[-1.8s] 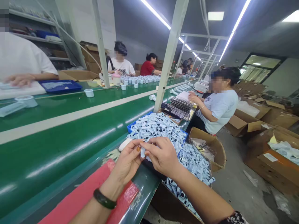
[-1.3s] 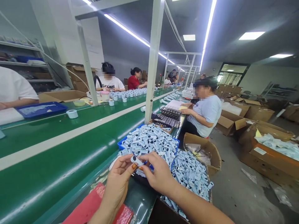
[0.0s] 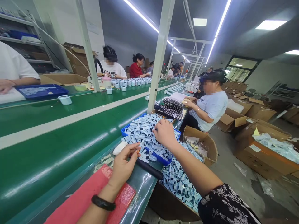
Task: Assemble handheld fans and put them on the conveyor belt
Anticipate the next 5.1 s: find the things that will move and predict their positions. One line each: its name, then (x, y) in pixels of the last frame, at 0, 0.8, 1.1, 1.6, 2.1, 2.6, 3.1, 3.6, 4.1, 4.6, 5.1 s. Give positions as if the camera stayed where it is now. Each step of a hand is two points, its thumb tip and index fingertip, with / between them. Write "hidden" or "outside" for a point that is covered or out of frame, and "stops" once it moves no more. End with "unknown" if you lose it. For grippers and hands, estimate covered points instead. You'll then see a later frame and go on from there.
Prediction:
light blue fan casing with black disc: hidden (147, 137) (143, 144) (142, 146) hidden hidden hidden hidden hidden hidden hidden
small black disc part: hidden hidden hidden hidden (163, 153) (155, 165) (158, 173) (228, 154) (198, 151) hidden hidden
left hand: (138, 151)/(139, 144) (141, 146)/(141, 138) (144, 148)/(143, 143) (143, 148)/(140, 144) (147, 129)/(143, 125) (153, 168)/(156, 162) (156, 172)/(156, 172) (150, 163)/(145, 158) (150, 165)/(143, 157) (152, 166)/(144, 158) (153, 166)/(144, 158)
right hand: (154, 130)/(155, 130) (150, 134)/(152, 135) (144, 139)/(147, 142) (146, 144)/(151, 144) (163, 149)/(162, 151) (157, 163)/(156, 166) (159, 171)/(156, 170) (231, 158)/(227, 154) (200, 154)/(196, 153) (199, 170)/(196, 169) (196, 166)/(193, 165)

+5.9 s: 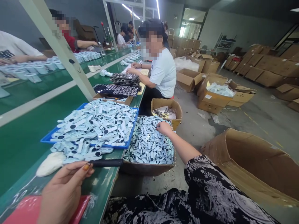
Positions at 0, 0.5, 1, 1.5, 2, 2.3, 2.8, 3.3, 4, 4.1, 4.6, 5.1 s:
light blue fan casing with black disc: hidden (149, 131) (120, 172) (124, 174) (148, 134) hidden hidden hidden hidden hidden hidden hidden
light blue fan casing with black disc: hidden hidden hidden hidden hidden hidden hidden hidden hidden hidden (156, 129) (122, 172)
left hand: (95, 167)/(86, 162) (93, 168)/(87, 158) (122, 176)/(113, 159) (124, 174)/(112, 154) (122, 175)/(111, 152) (123, 168)/(109, 151) (121, 172)/(110, 154) (120, 169)/(111, 155) (119, 169)/(113, 156) (120, 169)/(114, 155) (119, 169)/(114, 155) (108, 174)/(102, 159)
right hand: (157, 129)/(158, 127) (146, 134)/(146, 131) (124, 179)/(124, 171) (132, 168)/(133, 166) (145, 134)/(147, 134) (132, 148)/(136, 149) (119, 175)/(124, 169) (163, 136)/(158, 136) (162, 134)/(158, 133) (161, 135)/(157, 133) (152, 130)/(157, 131) (125, 175)/(119, 168)

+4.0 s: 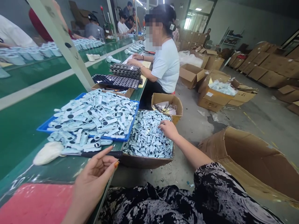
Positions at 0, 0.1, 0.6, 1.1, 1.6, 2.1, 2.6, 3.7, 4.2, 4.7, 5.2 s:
light blue fan casing with black disc: hidden hidden (156, 123) (121, 164) (112, 173) (113, 173) (113, 169) (148, 149) hidden hidden hidden
left hand: (118, 161)/(111, 148) (119, 161)/(112, 147) (118, 161)/(112, 147) (107, 165)/(100, 150) (103, 169)/(100, 153) (105, 169)/(104, 156) (104, 168)/(107, 155) (106, 158)/(99, 159) (108, 158)/(105, 159) (110, 160)/(106, 159) (113, 160)/(109, 159)
right hand: (162, 129)/(158, 128) (161, 130)/(156, 128) (152, 124)/(157, 126) (124, 167)/(117, 160) (116, 176)/(109, 167) (115, 175)/(110, 169) (114, 176)/(110, 164) (145, 151)/(145, 146) (150, 133)/(149, 129) (150, 128)/(147, 126) (143, 147)/(140, 146)

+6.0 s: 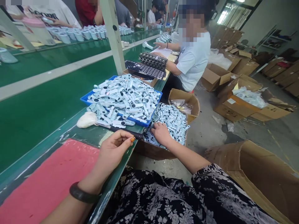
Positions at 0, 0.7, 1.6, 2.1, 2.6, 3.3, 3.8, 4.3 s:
light blue fan casing with black disc: hidden (154, 126) (137, 146) (139, 144) (137, 145) (139, 142) (145, 141) (162, 121)
left hand: (136, 138)/(132, 139) (135, 138)/(132, 139) (135, 140)/(131, 131) (133, 141)/(134, 143) (133, 142)/(134, 143) (133, 138)/(133, 134) (133, 137)/(134, 132) (131, 134)/(129, 132)
right hand: (153, 131)/(153, 132) (154, 129)/(154, 128) (139, 146)/(138, 149) (140, 144)/(139, 148) (139, 145)/(139, 149) (142, 142)/(140, 146) (146, 143)/(145, 143) (162, 121)/(160, 119)

